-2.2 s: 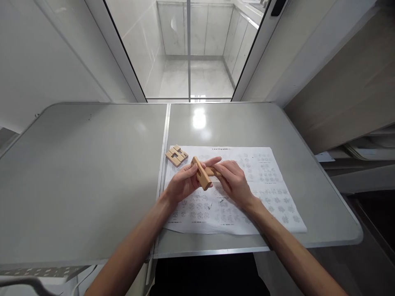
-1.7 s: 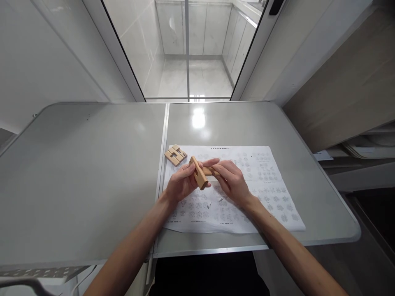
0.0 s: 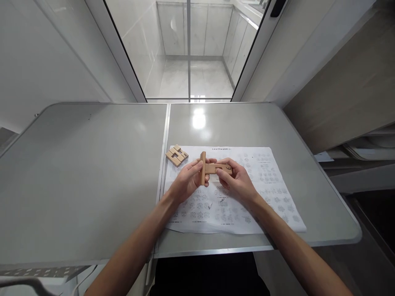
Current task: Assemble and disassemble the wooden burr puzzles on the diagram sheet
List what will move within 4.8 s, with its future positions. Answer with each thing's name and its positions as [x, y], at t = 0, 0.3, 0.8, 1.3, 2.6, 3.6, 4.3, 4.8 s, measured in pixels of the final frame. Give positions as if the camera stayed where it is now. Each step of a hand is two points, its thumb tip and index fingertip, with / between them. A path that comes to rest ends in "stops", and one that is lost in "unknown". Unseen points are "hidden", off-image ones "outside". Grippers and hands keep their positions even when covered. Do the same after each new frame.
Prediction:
brown wooden plank with closed slot: [203, 168] [201, 172] [198, 173] [201, 173] [213, 186] [210, 189] hidden hidden
brown notched wooden plank: [217, 169] [218, 170] [217, 173] [218, 172] [220, 160] [218, 171] [218, 172] [206, 169]
brown notched wooden plank: hidden hidden hidden hidden [212, 167] [214, 179] [217, 180] [200, 175]
left hand: [204, 162]/[210, 164] [209, 162]/[213, 167] [205, 160]/[210, 168] [206, 160]/[207, 169] [219, 181]/[213, 188] [219, 182]/[212, 182] [225, 190]/[226, 172] [222, 189]/[230, 173]
right hand: [216, 170]/[215, 169] [215, 171]/[215, 169] [213, 175]/[213, 170] [213, 174]/[215, 172] [223, 159]/[221, 160] [216, 165]/[212, 168] [230, 155]/[224, 158] [227, 156]/[224, 158]

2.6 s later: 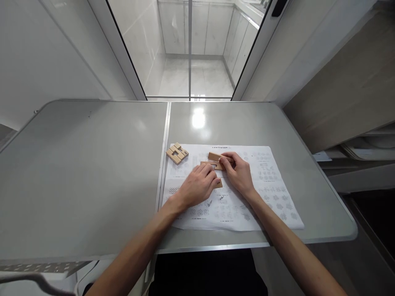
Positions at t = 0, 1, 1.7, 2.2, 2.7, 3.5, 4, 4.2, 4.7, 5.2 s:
brown wooden plank with closed slot: [213, 183] [210, 187] hidden hidden [180, 186] [176, 185] stops
brown notched wooden plank: [220, 158] [217, 169] [218, 170] [205, 167] [185, 168] stops
brown notched wooden plank: [212, 165] [214, 177] [217, 177] [200, 173] [192, 174] [179, 177] stops
left hand: [219, 179]/[213, 185] [219, 180]/[211, 180] [225, 188]/[226, 170] [222, 186]/[230, 171] [201, 183]/[207, 173] [215, 183]/[223, 181] [223, 175]/[227, 182] stops
right hand: [223, 157]/[221, 158] [216, 163]/[212, 166] [230, 153]/[224, 156] [227, 154]/[223, 157] [225, 158]/[222, 158] [225, 161]/[220, 162] stops

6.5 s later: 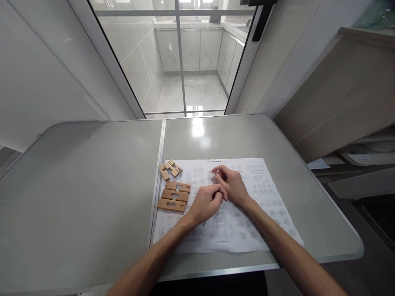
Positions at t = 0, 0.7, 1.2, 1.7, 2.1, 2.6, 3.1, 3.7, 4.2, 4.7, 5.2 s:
pale notched wooden block: [164, 172] [164, 172] [164, 172] [164, 172] [164, 172] [164, 172] [164, 172] [165, 174] [166, 172] [210, 190] [221, 197]
pale notched wooden block: [171, 169] [171, 169] [171, 169] [171, 169] [171, 169] [171, 169] [171, 170] [171, 172] [169, 166] [210, 181] [218, 189]
pale notched wooden block: [176, 166] [176, 166] [176, 166] [176, 166] [176, 166] [176, 166] [176, 167] [176, 169] [172, 161] [208, 176] [213, 181]
left hand: [219, 196]/[225, 203] [218, 196]/[225, 203] [218, 197]/[225, 204] [218, 197]/[225, 204] [218, 197]/[225, 204] [218, 198]/[226, 206] [180, 178]/[194, 179] [161, 176]/[178, 164] [167, 174]/[170, 158] [211, 195]/[207, 170] [222, 200]/[216, 185]

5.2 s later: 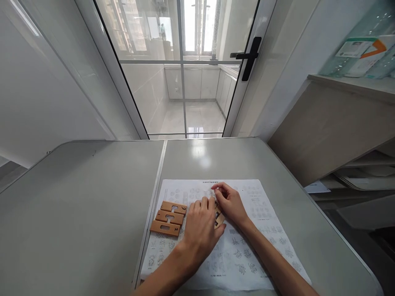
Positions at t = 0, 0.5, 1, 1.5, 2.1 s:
pale notched wooden block: [220, 220] [224, 234] [226, 229] stops
pale notched wooden block: [217, 212] [219, 225] stops
pale notched wooden block: [212, 203] [213, 224] stops
left hand: [221, 224]/[215, 207] [233, 257]/[224, 204] [223, 244]/[225, 212] [219, 242]/[221, 209] [221, 240]/[222, 210]
right hand: [215, 190]/[212, 192] [215, 190]/[212, 192] [216, 190]/[213, 191] [219, 192]/[215, 193] [219, 200]/[219, 203]

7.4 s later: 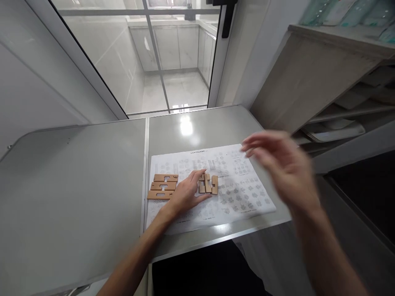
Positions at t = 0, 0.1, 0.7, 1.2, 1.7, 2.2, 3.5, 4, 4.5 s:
pale notched wooden block: [215, 185] [215, 185] [216, 184] [224, 179] [234, 179] [219, 189] [200, 153] [197, 160] [198, 166]
pale notched wooden block: [202, 184] [202, 184] [200, 184] [202, 175] [201, 173] [206, 178] [194, 172] [187, 170] [193, 173]
left hand: [210, 195]/[208, 172] [209, 194]/[207, 171] [202, 194]/[203, 168] [204, 187]/[200, 160] [204, 183]/[195, 160] [208, 191]/[206, 170] [185, 165]/[195, 172] [190, 167]/[193, 171] [198, 174]/[196, 165]
right hand: [239, 163]/[234, 155] [225, 177]/[222, 167] [214, 192]/[217, 174] [220, 187]/[226, 169] [245, 175]/[217, 176] [231, 186]/[207, 185] [207, 149]/[200, 151] [204, 155]/[200, 160] [202, 158]/[199, 160]

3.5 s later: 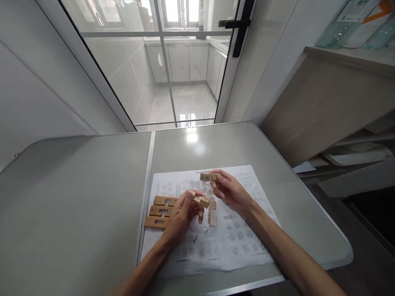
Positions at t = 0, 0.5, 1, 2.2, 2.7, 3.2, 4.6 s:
pale notched wooden block: [209, 178] [206, 185] [206, 192] [200, 197] [200, 197] [204, 200] [204, 198]
pale notched wooden block: [201, 201] [194, 197] [199, 200] [197, 204] [197, 203] [202, 209] [201, 205]
left hand: [192, 192]/[202, 199] [197, 194]/[199, 197] [206, 203]/[203, 188] [212, 207]/[200, 187] [202, 199]/[202, 189] [202, 200]/[206, 194] [211, 210]/[206, 193]
right hand: [217, 175]/[209, 175] [213, 181]/[208, 185] [211, 183]/[207, 184] [204, 195]/[206, 197] [204, 192]/[208, 199] [204, 191]/[211, 202] [203, 190]/[212, 202]

